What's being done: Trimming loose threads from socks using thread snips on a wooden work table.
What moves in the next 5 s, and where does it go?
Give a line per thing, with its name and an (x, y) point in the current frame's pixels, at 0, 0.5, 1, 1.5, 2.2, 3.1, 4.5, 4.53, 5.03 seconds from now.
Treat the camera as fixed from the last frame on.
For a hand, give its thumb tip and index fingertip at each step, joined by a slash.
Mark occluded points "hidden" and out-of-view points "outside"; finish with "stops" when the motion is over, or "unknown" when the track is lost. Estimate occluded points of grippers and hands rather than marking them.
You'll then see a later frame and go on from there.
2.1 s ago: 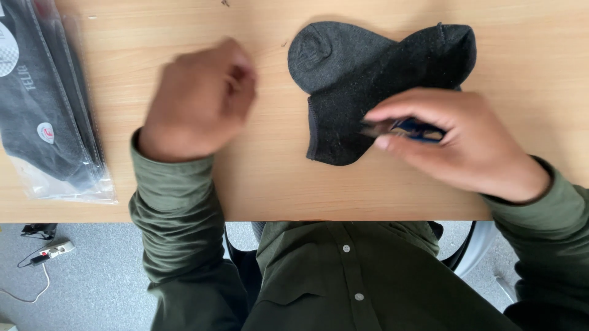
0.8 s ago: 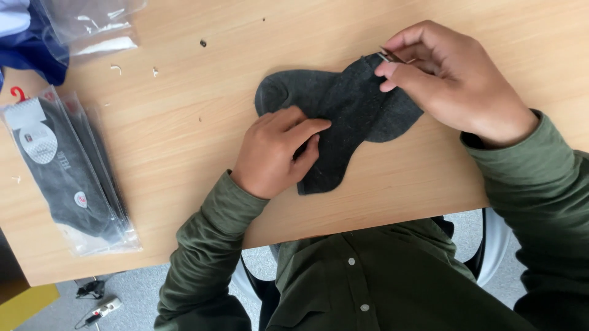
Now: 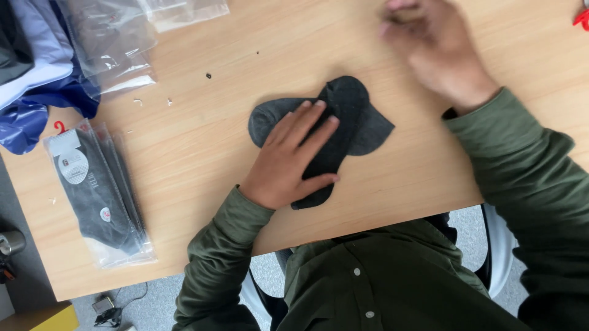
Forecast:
blue thread snips: (401, 15) outside (494, 4) stops
dark gray ankle sock: (337, 140) (317, 139) (311, 140) (326, 122) (332, 121) (345, 91) (327, 78) (325, 88) (347, 156)
left hand: (338, 174)/(330, 118) (303, 140)/(296, 136) (296, 130)/(286, 127) (339, 150)/(327, 132) (352, 192)/(332, 123) (298, 128)/(296, 140) (298, 92)/(314, 85) (296, 90)/(314, 83) (332, 134)/(328, 155)
right hand: (382, 29)/(382, 7) outside (331, 122)/(322, 91) (338, 102)/(327, 73) (349, 103)/(343, 98) (388, 39)/(386, 21) (359, 67)/(347, 47) (360, 66)/(350, 44) (336, 103)/(338, 137)

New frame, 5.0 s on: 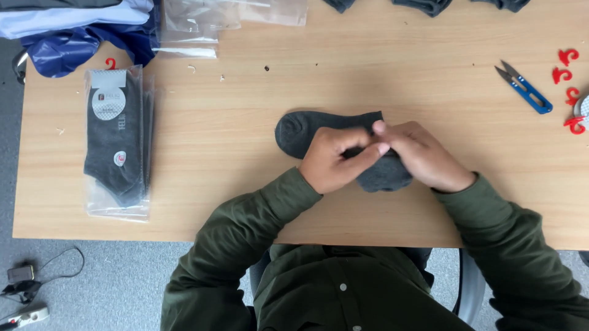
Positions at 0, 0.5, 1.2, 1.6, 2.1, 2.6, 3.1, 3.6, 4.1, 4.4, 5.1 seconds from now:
dark gray ankle sock: (382, 171) (382, 197) (399, 187) (400, 172) (398, 128) (398, 141) (390, 134) (380, 141) (387, 132) (378, 131) (359, 107)
left hand: (384, 145)/(371, 163) (379, 144)/(352, 167) (374, 124)/(355, 149) (385, 137)/(386, 149) (365, 123)/(368, 121) (382, 165)/(390, 153) (367, 121)/(373, 110) (357, 114)/(362, 116) (354, 118)/(361, 114) (356, 112)/(360, 112) (295, 80)/(290, 79)
right hand: (383, 125)/(373, 155) (406, 204)/(415, 209) (383, 154)/(395, 178) (424, 144)/(376, 125) (408, 127)/(387, 113) (435, 162)/(397, 148) (395, 128)/(371, 125) (389, 143)/(367, 136) (394, 132)/(366, 126) (384, 130)/(362, 121) (403, 116)/(400, 88)

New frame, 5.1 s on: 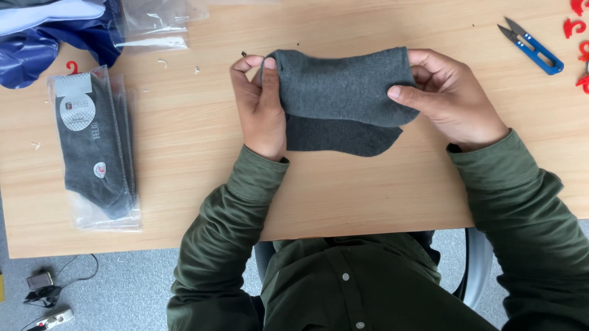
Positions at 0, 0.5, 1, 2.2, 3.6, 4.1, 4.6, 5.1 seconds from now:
dark gray ankle sock: (342, 87) (339, 62) (350, 45) (350, 45) (350, 45) (350, 45) (350, 45) (355, 79)
dark gray ankle sock: (333, 135) (333, 135) (333, 127) (355, 118) (349, 130) (369, 69) (356, 42) (358, 54)
left hand: (269, 65)/(264, 63) (270, 69)/(279, 41) (280, 104)/(264, 106) (337, 114)/(341, 107) (309, 135)/(319, 144) (308, 80)/(304, 73) (294, 58)/(292, 34) (310, 58)/(307, 47)
right hand: (393, 92)/(387, 60) (414, 59)/(403, 65) (373, 89)/(367, 70) (349, 119)/(339, 115) (361, 118)/(354, 93) (401, 48)/(406, 30) (414, 34)/(420, 17) (412, 35)/(411, 31)

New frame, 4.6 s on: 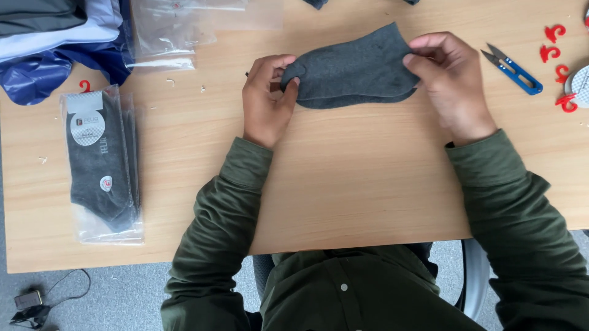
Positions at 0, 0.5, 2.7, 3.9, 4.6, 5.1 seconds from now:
dark gray ankle sock: (354, 100) (355, 99) hidden (358, 131) (350, 139) (347, 132)
dark gray ankle sock: (354, 70) (359, 77) (356, 117) (357, 113) hidden hidden
left hand: (295, 80)/(293, 59) (310, 80)/(307, 70) (356, 134)/(365, 106) (298, 124)/(311, 120) (325, 138)/(319, 114) (300, 120)/(301, 114)
right hand: (406, 58)/(411, 44) (404, 59)/(403, 57) (547, 42)/(561, 76) (408, 121)/(409, 115) (356, 158)/(350, 114) (356, 165)/(349, 122)

